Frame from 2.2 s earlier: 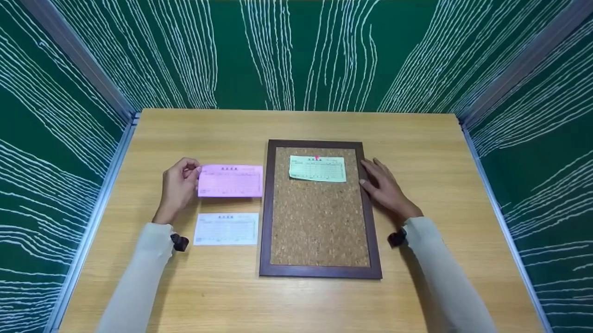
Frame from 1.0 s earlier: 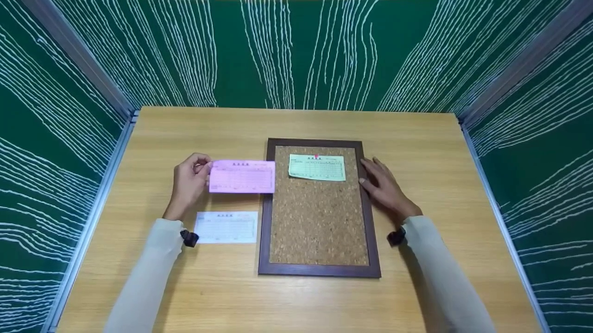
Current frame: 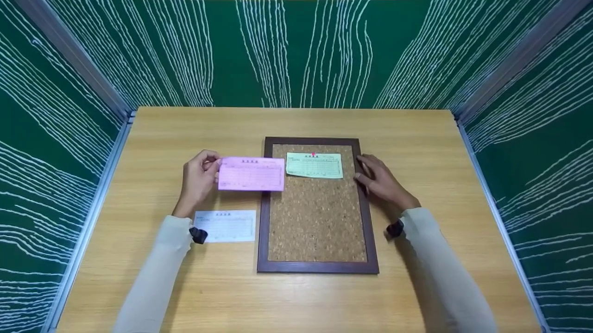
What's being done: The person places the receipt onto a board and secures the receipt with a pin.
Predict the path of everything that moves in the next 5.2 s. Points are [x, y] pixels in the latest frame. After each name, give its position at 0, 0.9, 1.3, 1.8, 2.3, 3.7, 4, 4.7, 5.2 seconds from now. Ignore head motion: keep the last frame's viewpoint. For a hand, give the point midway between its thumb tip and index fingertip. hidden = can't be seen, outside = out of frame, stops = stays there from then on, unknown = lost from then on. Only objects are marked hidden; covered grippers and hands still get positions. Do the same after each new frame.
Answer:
pink receipt: [251, 174] [258, 173] [264, 173] [270, 172] [277, 173] [298, 175] [301, 178] [310, 180] [313, 183]
left hand: [233, 159] [239, 157] [244, 158] [251, 156] [258, 157] [278, 160] [283, 161] [292, 164] [296, 165]
right hand: [369, 163] [355, 164] [346, 169] [334, 175] [325, 182] [337, 188] [339, 191] [348, 193] [351, 197]

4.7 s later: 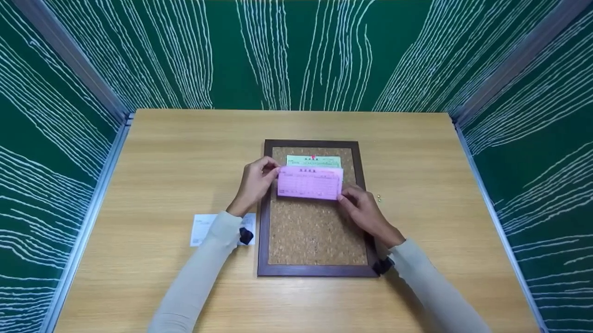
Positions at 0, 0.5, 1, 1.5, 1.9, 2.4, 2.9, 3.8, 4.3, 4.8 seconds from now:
pink receipt: [310, 183] [314, 185] [315, 187] [316, 189] [317, 191] [316, 193] stops
left hand: [292, 166] [297, 168] [298, 171] [300, 174] [300, 177] [300, 178] stops
right hand: [348, 196] [351, 200] [353, 199] [355, 202] [355, 203] [355, 204] stops

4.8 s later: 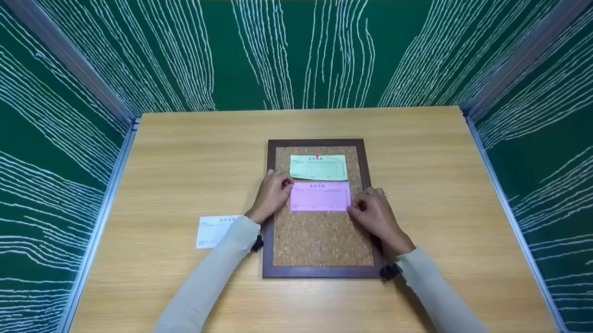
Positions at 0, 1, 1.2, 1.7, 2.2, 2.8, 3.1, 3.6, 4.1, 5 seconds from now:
right hand: [363, 207] [363, 208] [363, 207] [363, 205] [373, 196] [390, 193] [395, 194] [398, 195] stops

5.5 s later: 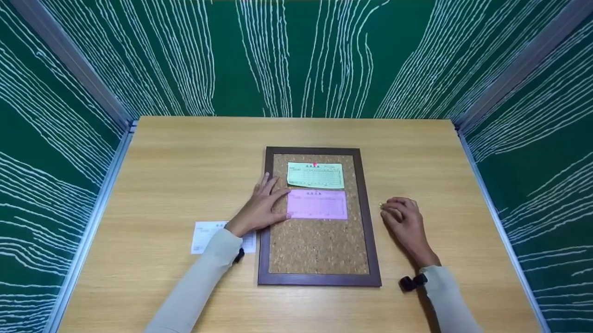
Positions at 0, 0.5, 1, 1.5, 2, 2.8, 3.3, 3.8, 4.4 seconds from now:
small green push pin: [382, 208] [382, 209] [380, 210] [382, 209] [381, 209] [381, 207] [379, 203] [376, 202] [368, 201]
right hand: [394, 208] [395, 209] [394, 210] [394, 210] [394, 209] [396, 205] [391, 202] [389, 201] [380, 200]

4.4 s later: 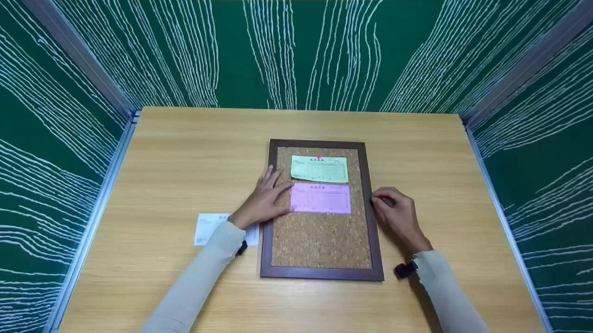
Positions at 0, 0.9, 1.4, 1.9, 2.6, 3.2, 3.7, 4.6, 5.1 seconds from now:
small green push pin: [372, 196] [354, 192] [349, 190] [345, 190] [339, 190] [333, 189] [329, 188] [323, 186] [323, 186]
right hand: [384, 195] [368, 190] [362, 188] [358, 189] [351, 188] [346, 187] [342, 186] [335, 186] [335, 185]

